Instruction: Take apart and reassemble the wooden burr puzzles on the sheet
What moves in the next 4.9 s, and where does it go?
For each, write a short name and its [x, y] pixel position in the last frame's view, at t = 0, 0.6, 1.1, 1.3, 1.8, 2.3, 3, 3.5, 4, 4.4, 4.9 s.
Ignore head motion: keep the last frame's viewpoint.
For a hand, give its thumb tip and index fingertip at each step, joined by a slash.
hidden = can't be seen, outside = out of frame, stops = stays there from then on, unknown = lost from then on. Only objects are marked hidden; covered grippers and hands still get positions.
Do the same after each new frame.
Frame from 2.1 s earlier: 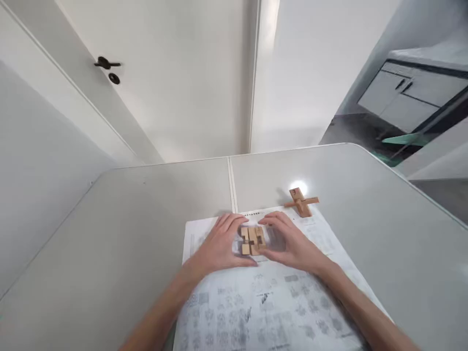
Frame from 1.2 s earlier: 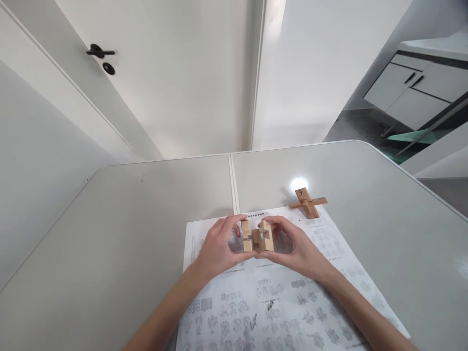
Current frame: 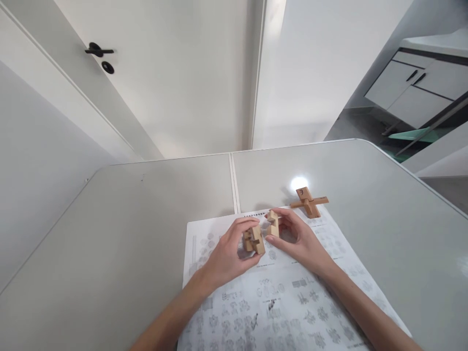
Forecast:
small notched wooden block: [258, 240] [259, 242] [256, 239] [253, 237] [249, 235] [249, 234] [258, 245] [256, 242] [258, 245] stops
small notched wooden block: [273, 224] [272, 227] [272, 228] [272, 228] [271, 229] [265, 238] [260, 246] [260, 246] [255, 237] stops
left hand: [260, 253]/[261, 226] [266, 259]/[260, 226] [264, 255]/[254, 221] [259, 250]/[253, 220] [260, 248]/[250, 218] [263, 252]/[252, 227] [257, 247]/[256, 236] [259, 249]/[260, 240] [269, 252]/[254, 230] [274, 260]/[256, 231] [274, 261]/[255, 230]
right hand: [269, 237]/[269, 214] [268, 240]/[268, 216] [268, 240]/[267, 216] [268, 241]/[267, 216] [268, 242]/[267, 216] [259, 251]/[266, 228] [247, 256]/[270, 240] [250, 257]/[270, 241] [263, 235]/[259, 230] stops

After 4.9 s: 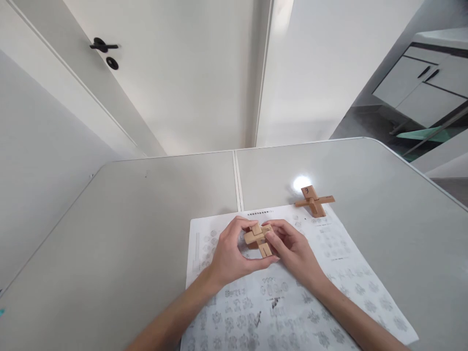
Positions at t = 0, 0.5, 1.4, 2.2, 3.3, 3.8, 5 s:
small notched wooden block marked 2: hidden hidden [252, 240] [267, 221] [265, 228] [264, 231] [261, 237]
small notched wooden block: [262, 243] [262, 243] [242, 219] [245, 222] [257, 234] [258, 235] [263, 242]
small notched wooden block: [258, 234] [258, 235] [238, 214] [241, 216] [249, 225] [252, 227] [257, 234]
left hand: [278, 258]/[259, 227] [277, 260]/[259, 229] [253, 224]/[237, 209] [256, 227]/[241, 210] [266, 242]/[252, 217] [266, 243]/[255, 219] [273, 253]/[261, 222]
right hand: [268, 231]/[263, 229] [268, 234]/[263, 230] [254, 250]/[256, 228] [273, 226]/[272, 220] [272, 229]/[264, 225] [272, 232]/[266, 223] [274, 230]/[269, 235]

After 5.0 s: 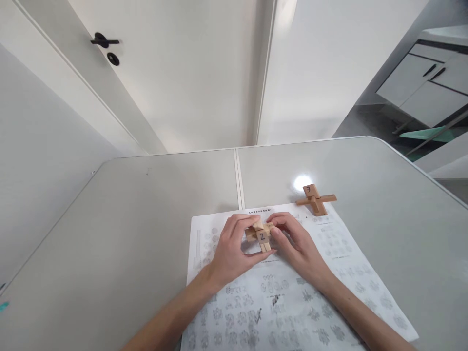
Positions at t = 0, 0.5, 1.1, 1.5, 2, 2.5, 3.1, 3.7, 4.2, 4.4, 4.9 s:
small notched wooden block marked 2: [262, 235] [265, 240] [286, 212] [291, 207] stops
small notched wooden block: [263, 241] [262, 237] [285, 208] [289, 204] stops
small notched wooden block: [257, 232] [259, 236] [285, 207] stops
left hand: [274, 251]/[262, 221] [270, 245]/[265, 222] [259, 234]/[255, 214] [257, 229]/[257, 220] [263, 234]/[261, 245] [261, 236]/[258, 246] [260, 239]/[258, 247] [258, 240]/[255, 246] stops
right hand: [275, 228]/[270, 233] [276, 227]/[275, 238] [287, 211]/[290, 221] [292, 208]/[292, 218] [272, 228]/[275, 238] [273, 227]/[277, 236] [274, 228]/[275, 236] [274, 227]/[274, 235] stops

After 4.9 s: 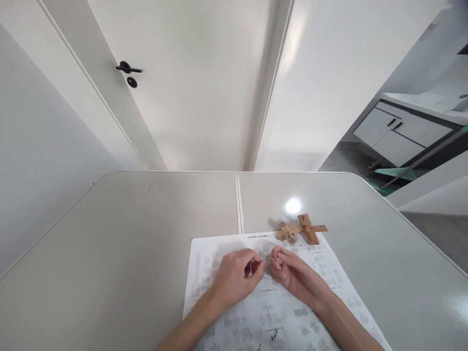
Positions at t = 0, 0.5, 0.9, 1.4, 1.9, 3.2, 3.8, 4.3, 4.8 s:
notched wooden slat marked 3: [308, 229] [308, 229] [308, 229] [308, 229] [308, 229] [308, 229] [318, 227] [298, 245] [275, 266]
wooden slat with oval slot: [312, 229] [312, 229] [312, 229] [312, 229] [312, 229] [312, 229] [322, 227] [302, 248] [278, 273]
wooden slat with side notch: [309, 231] [309, 231] [309, 231] [309, 231] [309, 231] [309, 231] [321, 223] [300, 240] [278, 257]
left hand: [262, 264]/[259, 272] [260, 264]/[259, 271] [261, 265]/[259, 273] [245, 253]/[242, 264] [215, 232]/[212, 243] [219, 229]/[213, 242] [221, 231]/[215, 243] [240, 246]/[236, 246] [291, 307]/[281, 241]
right hand: [278, 254]/[279, 260] [280, 250]/[278, 257] [281, 251]/[280, 259] [280, 248]/[280, 257] [282, 249]/[283, 258] [314, 230]/[316, 243] [315, 229]/[303, 240] unknown

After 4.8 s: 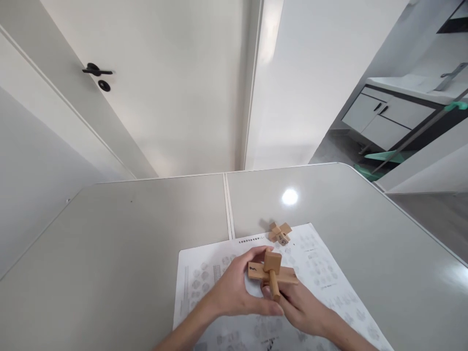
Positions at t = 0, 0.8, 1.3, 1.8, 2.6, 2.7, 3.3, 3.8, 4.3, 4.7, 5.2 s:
notched wooden slat marked 3: [269, 274] [265, 280] [264, 277] [265, 282] [267, 280] [260, 272] [260, 273] [262, 252] [261, 250] [264, 243] [263, 245]
wooden slat with oval slot: [273, 281] [267, 284] [265, 282] [268, 281] [272, 285] [264, 275] [269, 278] [270, 260] [269, 259] [271, 252] [271, 253]
wooden slat with side notch: [272, 263] [266, 270] [263, 266] [266, 271] [272, 277] [264, 266] [273, 270] [275, 252] [271, 253] [269, 266] [269, 273]
left hand: [284, 326]/[272, 249] [276, 323]/[271, 258] [276, 320]/[273, 260] [279, 324]/[272, 257] [284, 331]/[268, 249] [277, 313]/[261, 243] [280, 318]/[266, 246] [277, 290]/[266, 250] [274, 285]/[263, 259] [269, 273]/[257, 271] [267, 280]/[256, 280]
right hand: [268, 286]/[276, 304] [265, 296]/[274, 311] [265, 293]/[272, 308] [267, 299]/[275, 312] [268, 289]/[278, 297] [270, 276]/[271, 281] [278, 268]/[283, 287] [280, 258]/[283, 277] [280, 257]/[282, 277] [280, 255]/[284, 276] [280, 256]/[278, 275]

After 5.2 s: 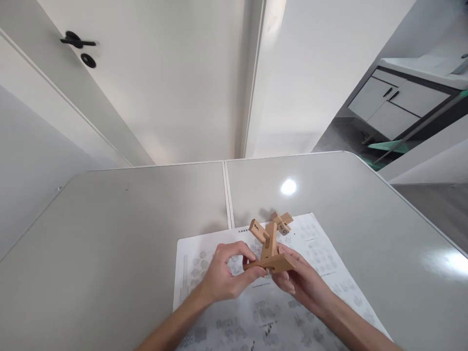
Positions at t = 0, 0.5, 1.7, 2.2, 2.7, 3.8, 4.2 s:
notched wooden slat marked 3: [263, 235] [267, 231] [249, 267] [248, 273] [246, 273] [244, 269] [245, 269]
wooden slat with oval slot: [270, 244] [273, 240] [256, 274] [255, 279] [264, 282] [269, 281] [270, 282]
wooden slat with side notch: [269, 264] [217, 251] hidden [208, 257] stops
left hand: [267, 271]/[256, 271] [213, 241]/[210, 251] [227, 257]/[228, 262] [234, 263]/[232, 278] [232, 263]/[230, 276] stops
right hand: [280, 247]/[277, 265] [282, 244]/[285, 263] [269, 274]/[275, 290] [273, 289]/[252, 263] [272, 289]/[261, 271] [270, 274]/[264, 274] [270, 271]/[265, 272]

